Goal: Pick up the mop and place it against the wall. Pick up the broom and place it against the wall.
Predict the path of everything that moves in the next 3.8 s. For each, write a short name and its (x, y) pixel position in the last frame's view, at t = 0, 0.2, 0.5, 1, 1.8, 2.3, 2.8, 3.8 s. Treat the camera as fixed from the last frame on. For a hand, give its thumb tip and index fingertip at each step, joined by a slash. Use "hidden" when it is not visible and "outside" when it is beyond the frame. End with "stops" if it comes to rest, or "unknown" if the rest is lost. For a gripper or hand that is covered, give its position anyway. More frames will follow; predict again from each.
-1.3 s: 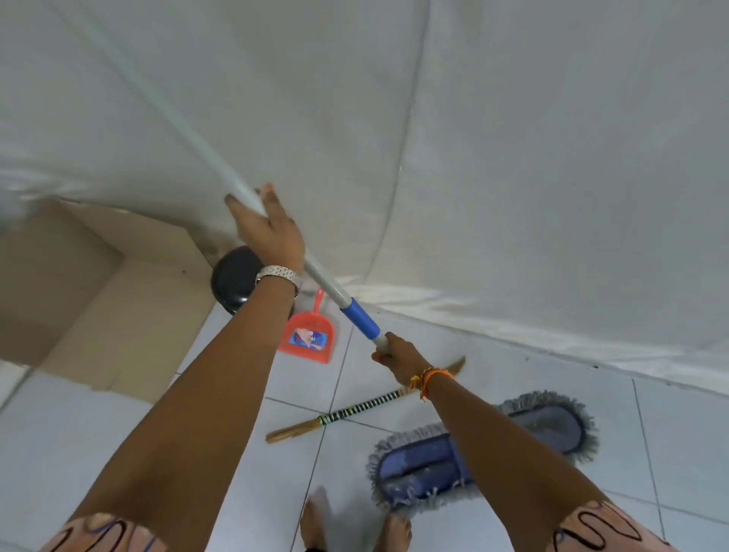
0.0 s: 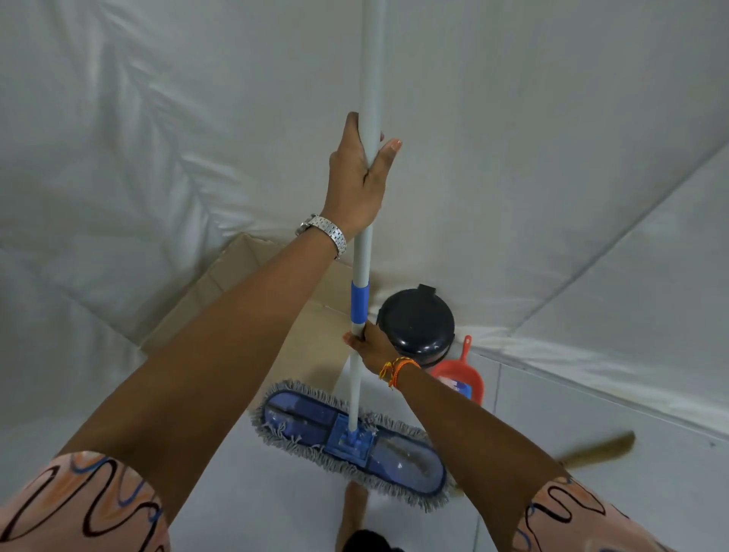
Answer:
blue flat mop with white pole: (360, 303) (319, 278) (273, 243) (263, 229) (280, 221) (289, 217) (293, 223) (293, 223)
left hand: (387, 137)/(369, 141) (330, 130)/(314, 138) (263, 112)/(261, 123) (249, 134)/(251, 142) (280, 141)/(280, 147) (290, 143)/(287, 143) (267, 184)/(264, 186) (506, 370)/(492, 357)
right hand: (340, 331)/(348, 334) (306, 306)/(312, 309) (272, 271)/(278, 273) (269, 253)/(272, 255) (285, 245)/(286, 242) (286, 239)/(299, 238) (306, 260)/(323, 260) (579, 477)/(592, 479)

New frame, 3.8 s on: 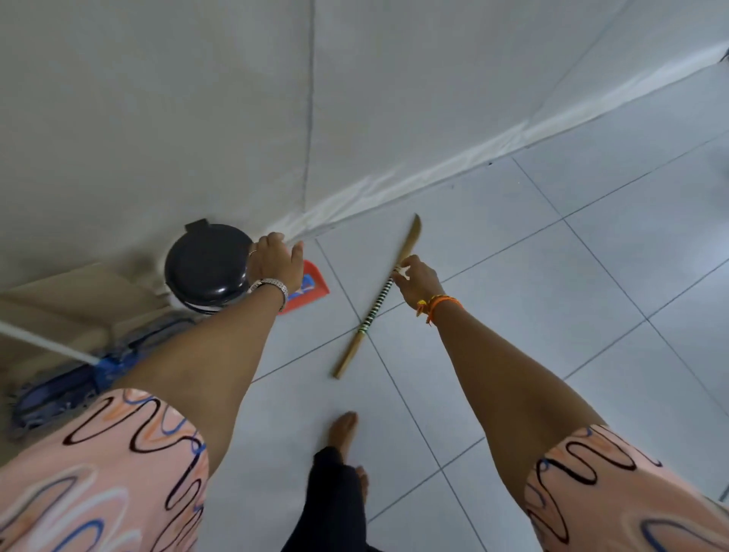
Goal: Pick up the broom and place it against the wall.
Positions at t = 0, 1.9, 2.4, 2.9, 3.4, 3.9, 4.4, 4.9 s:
straw broom with striped handle: (379, 300) (379, 306) (358, 280) (328, 204) (194, 229) outside outside outside
right hand: (396, 274)/(405, 267) (387, 290)/(380, 290) (383, 269)/(374, 269) (360, 230)/(347, 221) (236, 280)/(225, 273) (75, 370)/(73, 364) outside outside

